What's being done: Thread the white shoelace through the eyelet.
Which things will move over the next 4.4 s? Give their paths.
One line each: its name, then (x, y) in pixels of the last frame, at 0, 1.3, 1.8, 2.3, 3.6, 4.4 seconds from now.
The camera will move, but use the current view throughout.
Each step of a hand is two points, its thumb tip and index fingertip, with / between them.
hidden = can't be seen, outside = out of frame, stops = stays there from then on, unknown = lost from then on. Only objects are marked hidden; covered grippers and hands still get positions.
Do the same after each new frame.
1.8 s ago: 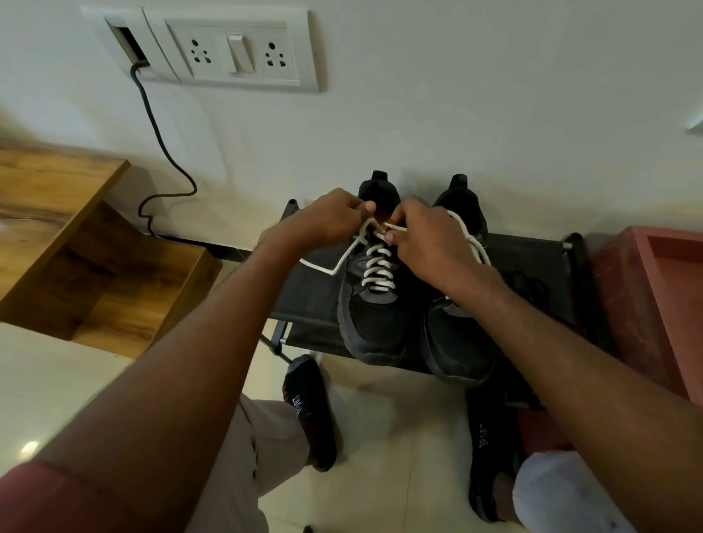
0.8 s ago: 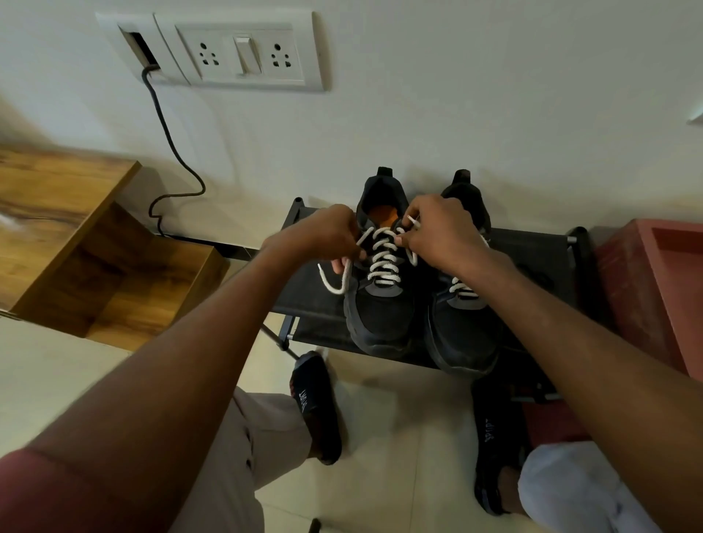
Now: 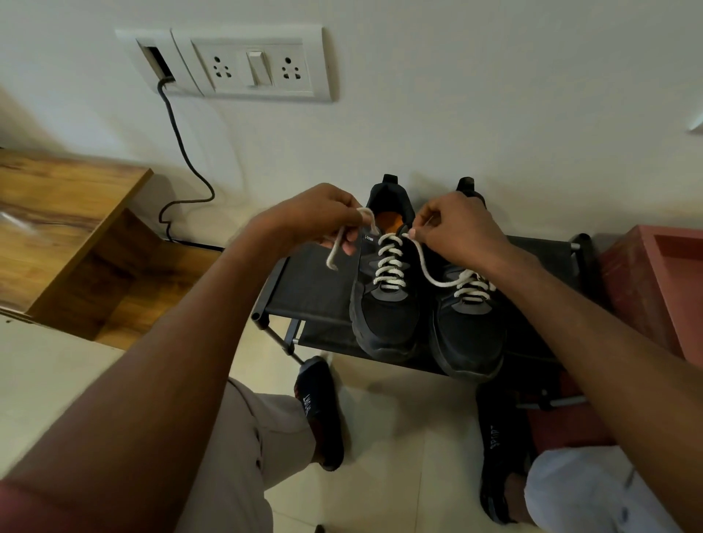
left hand: (363, 218)/(361, 230) (390, 69)/(400, 77) (383, 109)/(390, 119) (367, 235)/(361, 236) (398, 316)/(379, 268) (406, 315)/(382, 268)
right hand: (410, 232)/(415, 232) (417, 7)/outside (405, 171)/(407, 162) (444, 236)/(436, 232) (399, 279)/(410, 283) (402, 276)/(411, 285)

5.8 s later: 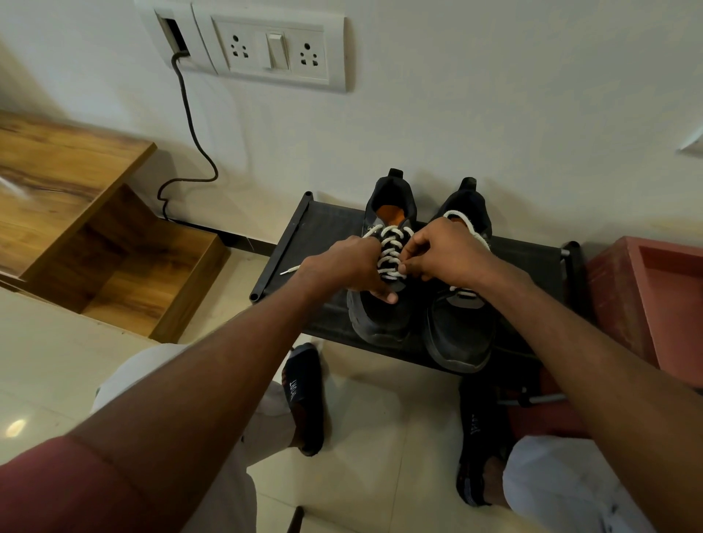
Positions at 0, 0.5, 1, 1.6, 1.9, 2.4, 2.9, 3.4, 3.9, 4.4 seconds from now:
left hand: (395, 300)/(381, 261) (395, 300)/(381, 263) (369, 261)/(369, 263) (379, 254)/(371, 256) (381, 248)/(375, 253) (382, 258)/(371, 257) (360, 251)/(370, 253) (371, 249)/(375, 250) (371, 251)/(374, 251) (374, 246)/(375, 243)
right hand: (400, 266)/(403, 264) (399, 257)/(407, 268) (402, 266)/(404, 265) (401, 268)/(405, 263) (405, 272)/(404, 264) (404, 269)/(406, 262) (400, 248)/(400, 252) (399, 243)/(404, 248) (397, 237)/(407, 248) (404, 243)/(415, 251)

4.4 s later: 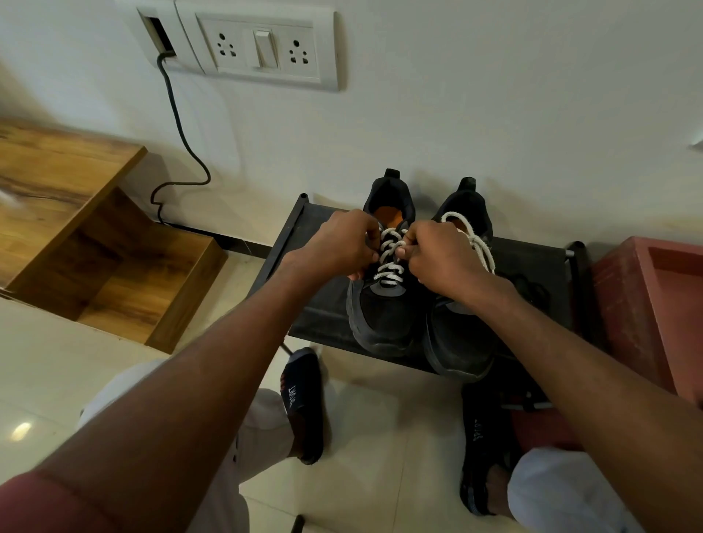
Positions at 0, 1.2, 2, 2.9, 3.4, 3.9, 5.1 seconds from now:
left hand: (370, 251)/(372, 248) (374, 244)/(368, 246) (383, 241)/(381, 246) (382, 237)/(376, 237) (378, 232)/(370, 242) (368, 253)/(367, 246) (375, 253)/(368, 248)
right hand: (401, 247)/(413, 256) (395, 270)/(402, 252) (397, 271)/(403, 256) (394, 272)/(404, 258) (395, 271)/(404, 261) (394, 248)/(394, 242) (395, 234)/(396, 238)

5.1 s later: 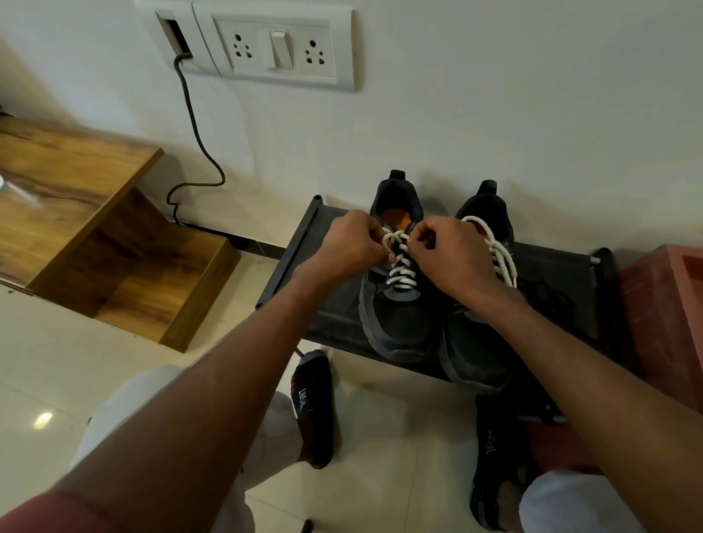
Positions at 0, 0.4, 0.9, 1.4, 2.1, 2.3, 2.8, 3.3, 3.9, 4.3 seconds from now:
left hand: (389, 257)/(382, 252) (387, 258)/(379, 254) (385, 258)/(381, 253) (375, 252)/(382, 251) (389, 239)/(386, 243) (392, 235)/(396, 238) (392, 233)/(391, 237) (380, 239)/(377, 225) (357, 187)/(359, 191) (375, 151)/(368, 159)
right hand: (411, 238)/(412, 243) (413, 230)/(413, 234) (416, 229)/(419, 236) (416, 224)/(418, 232) (415, 233)/(422, 227) (413, 242)/(420, 227) (401, 253)/(420, 231) (413, 254)/(419, 230) (388, 279)/(406, 221) (399, 257)/(423, 219)

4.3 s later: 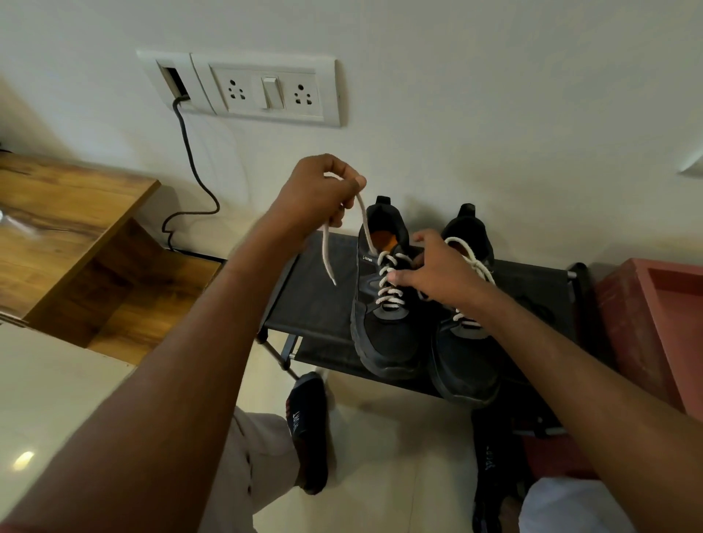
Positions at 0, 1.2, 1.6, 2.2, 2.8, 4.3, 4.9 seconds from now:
left hand: (360, 182)/(354, 189) (388, 103)/(392, 108) (356, 114)/(363, 125) (330, 82)/(345, 78) (368, 95)/(373, 93) (374, 270)/(382, 259) (370, 237)/(376, 237)
right hand: (387, 278)/(408, 241) (415, 123)/(412, 130) (397, 261)/(414, 265) (430, 190)/(414, 189) (423, 142)/(411, 110) (408, 255)/(411, 257) (427, 218)/(430, 234)

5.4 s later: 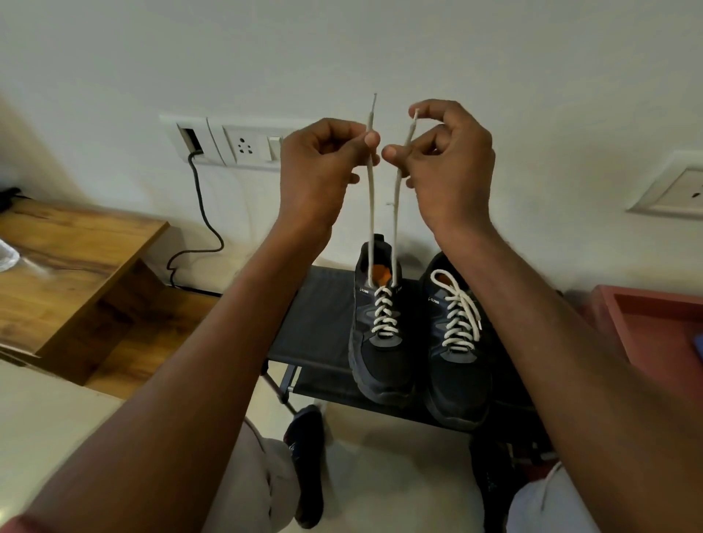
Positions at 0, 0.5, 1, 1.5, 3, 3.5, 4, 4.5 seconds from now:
left hand: (369, 139)/(364, 141) (388, 128)/(386, 130) (319, 276)/(325, 267) (370, 283)/(359, 289) (362, 267)/(360, 269) (369, 144)/(376, 142) (365, 105)/(377, 112) (339, 180)/(350, 193)
right hand: (389, 148)/(408, 125) (409, 124)/(418, 117) (402, 263)/(394, 261) (402, 273)/(401, 271) (411, 264)/(412, 263) (417, 151)/(419, 129) (422, 131)/(431, 111) (417, 205)/(417, 192)

